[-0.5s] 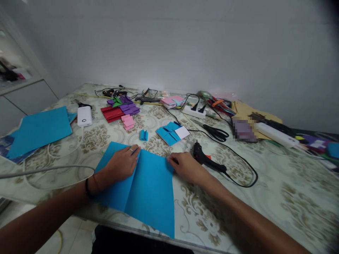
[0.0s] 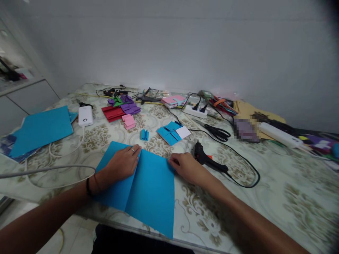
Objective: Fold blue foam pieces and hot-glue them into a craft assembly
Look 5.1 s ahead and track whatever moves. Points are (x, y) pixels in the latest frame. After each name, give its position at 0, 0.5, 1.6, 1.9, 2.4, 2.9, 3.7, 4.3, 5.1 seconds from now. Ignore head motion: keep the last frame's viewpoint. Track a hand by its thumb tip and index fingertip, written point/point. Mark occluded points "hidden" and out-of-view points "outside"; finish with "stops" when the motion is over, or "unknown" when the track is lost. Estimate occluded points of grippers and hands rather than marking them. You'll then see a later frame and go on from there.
creased blue sheet: (136, 182) (137, 181) (137, 181) (137, 176) (137, 175) (137, 176) (137, 174) (136, 167) (136, 167)
left hand: (138, 157)/(142, 149) (137, 157)/(142, 149) (136, 157)/(141, 148) (133, 164)/(139, 152) (133, 164)/(139, 151) (133, 164)/(139, 151) (132, 168)/(139, 155) (132, 163)/(138, 150) (130, 169)/(137, 156)
right hand: (170, 160)/(171, 167) (168, 158)/(178, 169) (167, 173)/(174, 181) (168, 169)/(175, 177) (171, 176)/(178, 187) (172, 178)/(180, 189) (170, 184)/(179, 197) (167, 183)/(177, 195) (168, 188)/(177, 201)

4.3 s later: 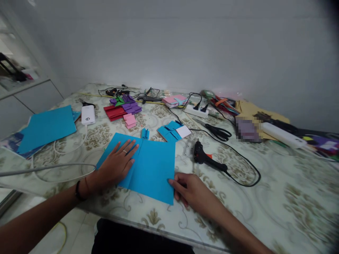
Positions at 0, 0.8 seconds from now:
left hand: (132, 160)/(139, 148) (130, 167)/(137, 153)

